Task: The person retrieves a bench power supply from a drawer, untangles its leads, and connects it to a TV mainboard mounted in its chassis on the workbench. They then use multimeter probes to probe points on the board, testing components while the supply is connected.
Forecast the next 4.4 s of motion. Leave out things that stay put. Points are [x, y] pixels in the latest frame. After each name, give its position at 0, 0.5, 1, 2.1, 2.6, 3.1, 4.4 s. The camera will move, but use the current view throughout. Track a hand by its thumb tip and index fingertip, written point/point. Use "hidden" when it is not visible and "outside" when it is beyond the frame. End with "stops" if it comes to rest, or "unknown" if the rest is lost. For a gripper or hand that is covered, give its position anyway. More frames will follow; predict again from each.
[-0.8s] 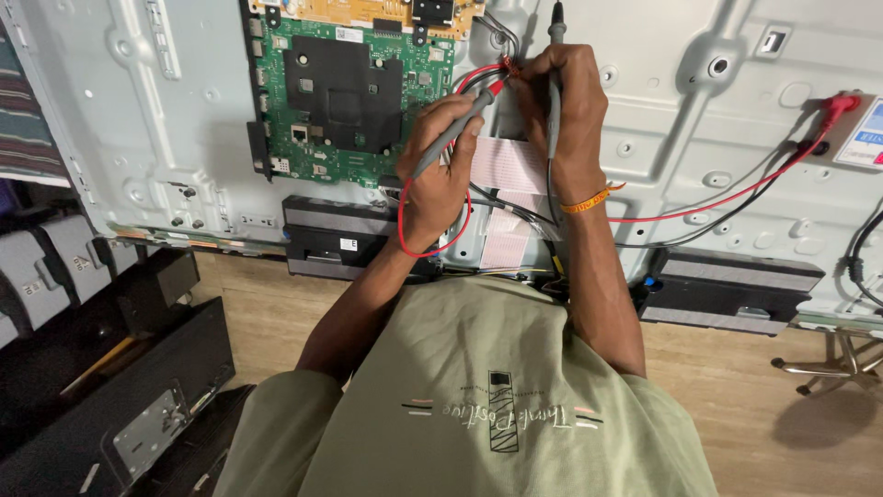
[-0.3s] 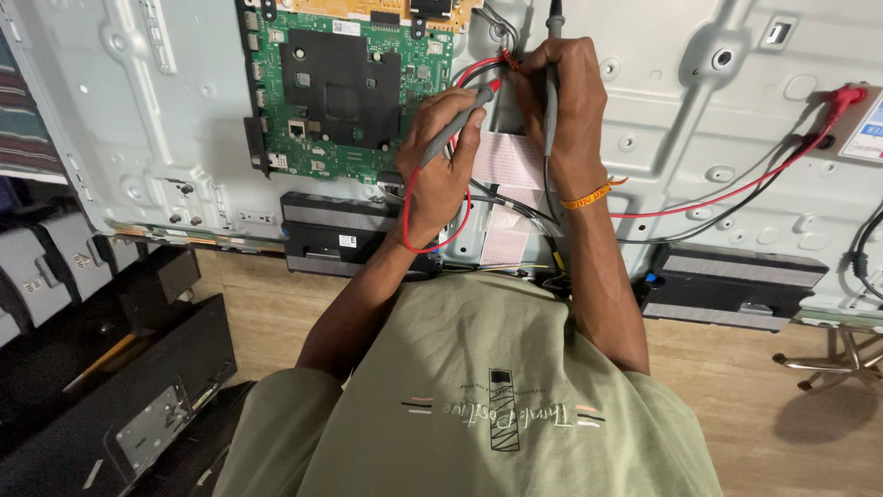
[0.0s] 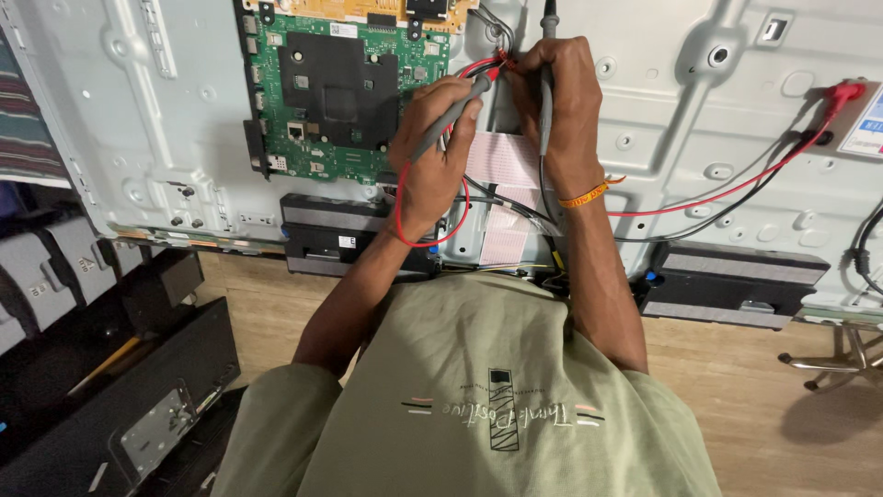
grey test probe with red lead: [453, 113] [453, 111] [455, 102] [497, 73] [487, 70] [495, 78] [475, 73]
grey test probe with black lead: [546, 77] [544, 80] [542, 80] [546, 76] [547, 79] [554, 93] [540, 137]
left hand: [474, 108]/[464, 89] [478, 103]/[465, 85] [480, 97]/[473, 79] [512, 81]/[501, 73] [508, 80]/[494, 70] [508, 88]/[500, 68] [494, 79]/[484, 62]
right hand: [520, 75]/[533, 65] [516, 75]/[529, 65] [518, 80]/[527, 66] [527, 81]/[538, 64] [526, 79]/[533, 61] [532, 78]/[542, 70] [523, 123]/[534, 109]

